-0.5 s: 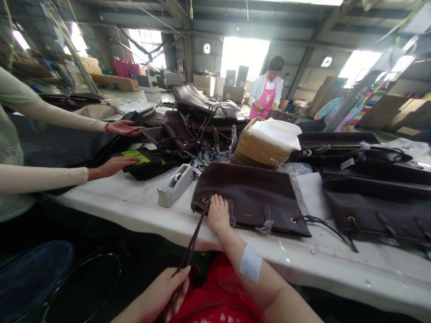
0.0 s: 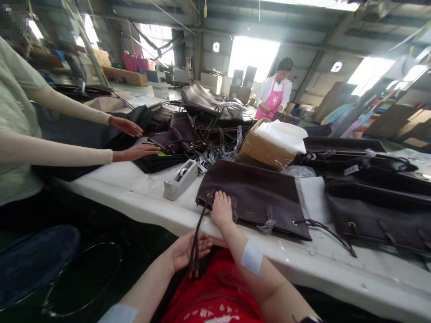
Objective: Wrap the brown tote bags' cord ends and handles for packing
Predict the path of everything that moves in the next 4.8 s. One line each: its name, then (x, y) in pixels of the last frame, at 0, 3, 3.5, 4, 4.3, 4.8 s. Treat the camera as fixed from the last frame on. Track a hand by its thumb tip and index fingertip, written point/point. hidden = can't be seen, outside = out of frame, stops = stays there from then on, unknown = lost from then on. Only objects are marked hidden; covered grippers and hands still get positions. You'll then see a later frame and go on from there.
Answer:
brown drawstring cords with gold tips: (197, 240) (200, 207) (198, 219) (196, 231) (193, 239) (205, 238)
white foam wrapping sheet: (314, 199) (318, 194) (220, 206) (115, 259) (111, 287) (163, 277)
right hand: (215, 205)/(217, 192) (318, 195)/(314, 194) (251, 211)/(251, 214) (191, 273)/(195, 267) (180, 271)/(179, 264) (195, 249)/(195, 251)

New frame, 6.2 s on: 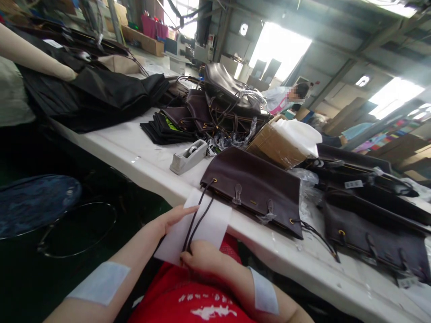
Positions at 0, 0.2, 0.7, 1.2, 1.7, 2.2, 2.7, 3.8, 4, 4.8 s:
brown drawstring cords with gold tips: (195, 223) (194, 221) (190, 222) (189, 214) (187, 215) (192, 213) (195, 212) (191, 225) (194, 229) (186, 231)
white foam wrapping sheet: (197, 226) (203, 226) (200, 232) (201, 226) (199, 226) (203, 225) (198, 219) (196, 223) (197, 221) (195, 215)
left hand: (200, 210)/(201, 213) (205, 221)/(201, 215) (198, 213)/(200, 214) (197, 210)/(196, 212) (194, 203)/(194, 211) (195, 214)/(195, 220) (193, 200)/(194, 205) (203, 213)/(197, 206) (206, 207)/(201, 206) (202, 203)/(202, 197)
right hand: (182, 256)/(188, 261) (179, 251)/(189, 261) (220, 197)/(219, 181) (217, 192)/(219, 177) (227, 213)/(232, 225) (177, 249)/(175, 246) (177, 248)/(181, 241) (209, 206)/(211, 214) (203, 200)/(206, 208) (208, 191)/(208, 202)

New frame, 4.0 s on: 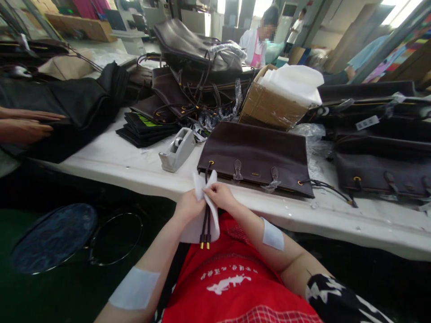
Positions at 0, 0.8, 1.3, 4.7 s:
brown drawstring cords with gold tips: (207, 217) (197, 222) (195, 221) (189, 215)
white foam wrapping sheet: (203, 213) (200, 208) (197, 205) (193, 205)
left hand: (208, 197)/(204, 197) (202, 195)/(201, 188) (199, 191)/(197, 186) (212, 179)/(208, 188)
right hand: (203, 191)/(209, 197) (205, 180)/(210, 190) (203, 183)/(205, 184) (209, 169)/(208, 175)

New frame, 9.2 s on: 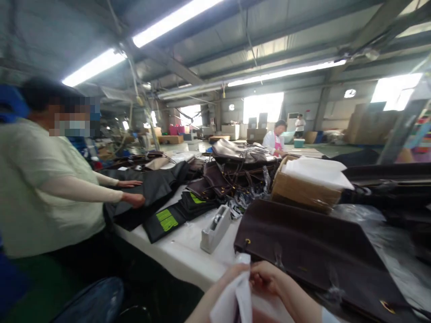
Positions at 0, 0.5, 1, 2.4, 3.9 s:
white foam wrapping sheet: (236, 296) (241, 269) (233, 319) (239, 313) (217, 291)
right hand: (237, 265)/(240, 272) (213, 259)/(209, 260) (247, 266)/(246, 271) unknown

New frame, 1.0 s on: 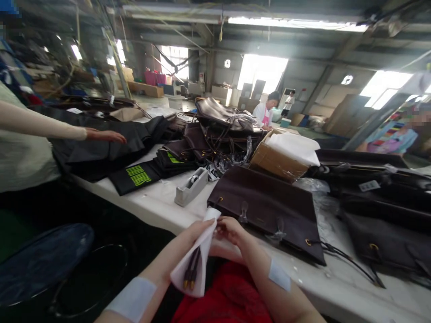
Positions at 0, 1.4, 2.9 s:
white foam wrapping sheet: (197, 254) (203, 250) (186, 235)
left hand: (216, 219)/(216, 225) (197, 245)/(200, 238) (186, 250)/(189, 253)

